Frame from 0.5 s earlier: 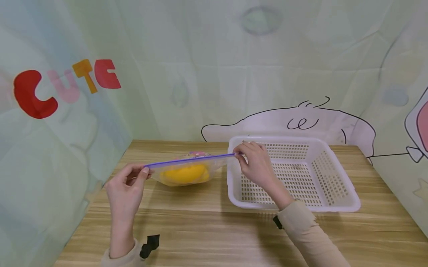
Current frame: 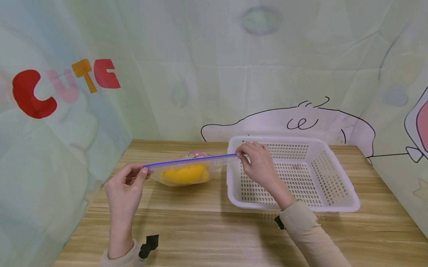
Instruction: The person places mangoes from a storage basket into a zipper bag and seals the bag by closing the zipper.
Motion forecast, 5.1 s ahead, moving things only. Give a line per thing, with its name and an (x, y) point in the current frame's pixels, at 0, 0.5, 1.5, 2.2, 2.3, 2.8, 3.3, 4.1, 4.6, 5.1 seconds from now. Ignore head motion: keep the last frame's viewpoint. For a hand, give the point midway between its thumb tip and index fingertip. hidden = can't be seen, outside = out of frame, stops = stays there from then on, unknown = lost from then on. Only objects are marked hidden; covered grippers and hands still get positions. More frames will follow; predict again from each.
patterned clear zipper bag of mangoes: (188, 170) (188, 169) (191, 172) (193, 179) (193, 179) (192, 184) (194, 188) stops
left hand: (141, 167) (141, 168) (147, 176) (160, 197) (163, 199) (179, 212) (192, 222) (159, 181) (161, 182) (163, 180)
right hand: (229, 154) (230, 154) (213, 168) (204, 175) (204, 177) (204, 182) (211, 187) (217, 188) stops

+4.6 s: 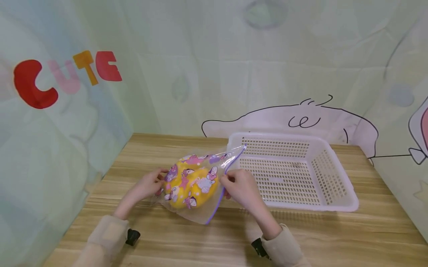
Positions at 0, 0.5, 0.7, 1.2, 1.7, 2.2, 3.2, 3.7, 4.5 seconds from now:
patterned clear zipper bag of mangoes: (194, 185) (194, 186) (194, 186) (191, 186) (187, 188) (182, 191) (176, 188) (176, 183) (181, 177)
left hand: (160, 176) (162, 174) (163, 175) (158, 181) (151, 191) (146, 198) (152, 217) (158, 216) (163, 195)
right hand: (216, 183) (217, 183) (217, 182) (216, 180) (209, 173) (200, 170) (187, 157) (186, 150) (189, 141)

